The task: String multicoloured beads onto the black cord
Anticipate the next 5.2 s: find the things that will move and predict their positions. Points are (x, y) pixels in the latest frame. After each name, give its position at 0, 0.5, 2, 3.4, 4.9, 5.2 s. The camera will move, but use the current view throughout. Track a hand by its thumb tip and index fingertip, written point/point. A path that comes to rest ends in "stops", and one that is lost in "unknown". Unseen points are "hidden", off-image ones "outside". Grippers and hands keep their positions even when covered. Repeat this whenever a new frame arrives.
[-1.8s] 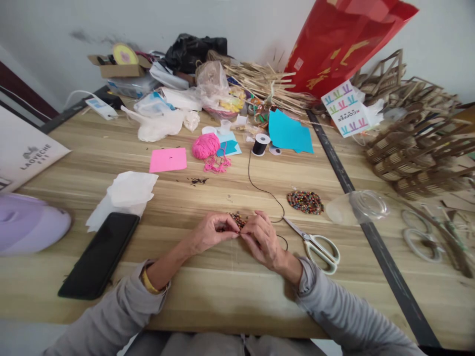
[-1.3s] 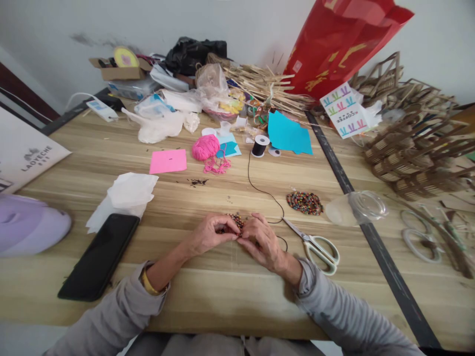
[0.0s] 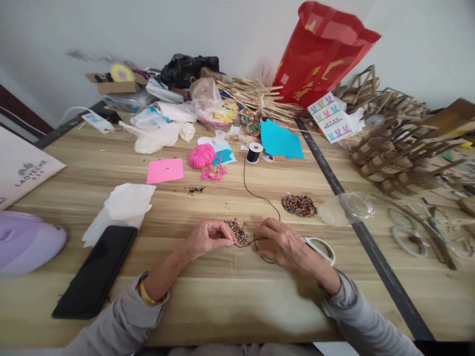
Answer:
black cord: (279, 217) (279, 218) (278, 219) (263, 215) stops
left hand: (236, 245)/(229, 244) (238, 255)/(231, 253) (242, 269)/(237, 269) (241, 283)/(244, 279) (235, 250)/(233, 249) (235, 250)/(233, 249)
right hand: (258, 248)/(256, 239) (271, 237)/(270, 240) (268, 264)/(267, 270) (283, 219)/(281, 220) (255, 258)/(258, 259) (264, 252)/(260, 258)

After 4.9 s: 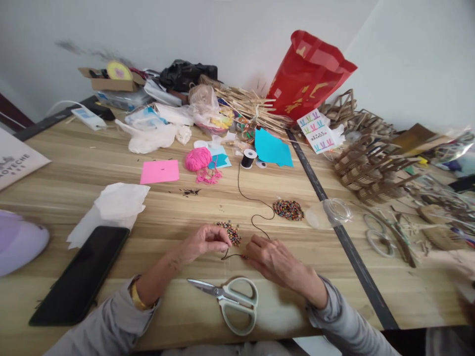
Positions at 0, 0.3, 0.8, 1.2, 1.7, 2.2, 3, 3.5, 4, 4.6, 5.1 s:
black cord: (253, 219) (253, 217) (255, 217) (255, 218) (262, 217) stops
left hand: (231, 249)/(228, 248) (230, 249)/(228, 249) (231, 251)/(233, 254) (230, 252)/(232, 255) (228, 248)/(231, 251) (228, 239)/(230, 240) stops
right hand: (248, 258)/(251, 259) (257, 252)/(252, 258) (269, 234)/(264, 235) (257, 236)/(255, 241) (233, 253)/(234, 248) (236, 240)/(233, 241) (234, 245)/(234, 235) (234, 243)/(233, 240) stops

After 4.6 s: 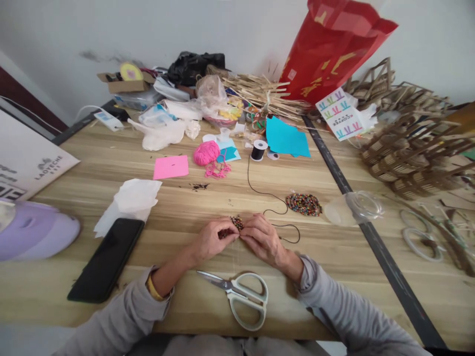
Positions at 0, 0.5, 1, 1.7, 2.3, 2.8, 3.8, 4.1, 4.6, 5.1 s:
left hand: (236, 234)/(237, 237) (236, 232)/(236, 236) (216, 227)/(218, 230) (216, 232)/(219, 237) (237, 233)/(235, 230) (237, 235)/(236, 232) stops

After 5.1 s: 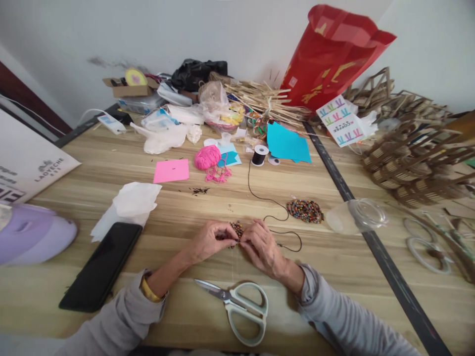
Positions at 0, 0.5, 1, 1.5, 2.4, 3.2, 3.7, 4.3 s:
right hand: (243, 243)/(241, 245) (244, 242)/(241, 244) (244, 242)/(241, 244) (245, 241)/(241, 244) (245, 241)/(241, 244) (244, 241)/(241, 244) (240, 248)/(241, 247) (242, 261)/(248, 256)

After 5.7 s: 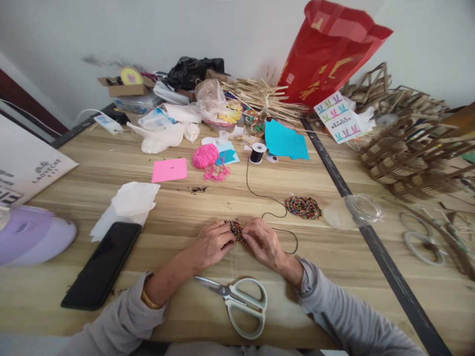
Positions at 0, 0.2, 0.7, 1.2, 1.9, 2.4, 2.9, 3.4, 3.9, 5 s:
left hand: (234, 242)/(233, 244) (235, 241)/(234, 244) (235, 241)/(235, 244) (233, 234)/(233, 234) (235, 238)/(236, 236) stops

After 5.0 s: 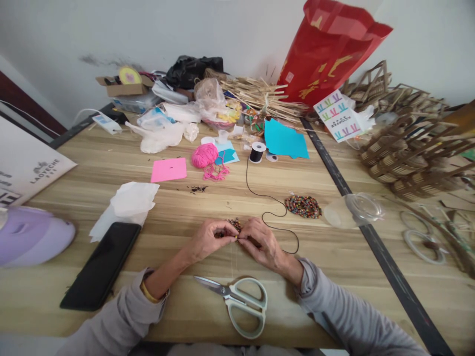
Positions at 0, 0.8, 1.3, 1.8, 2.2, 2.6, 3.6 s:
small yellow bead: (237, 238) hidden hidden hidden (255, 245) (270, 252) hidden
left hand: (235, 240)/(238, 237) (237, 241)/(234, 243) (238, 241)/(235, 242) (240, 243)/(238, 246) (236, 235)/(236, 236) (228, 247)/(232, 219) (241, 251)/(250, 220)
right hand: (241, 241)/(240, 242) (247, 259)/(250, 258) (257, 230)/(247, 232) (240, 248)/(238, 244) (261, 249)/(259, 249) (281, 259)/(277, 256) (241, 246)/(244, 249)

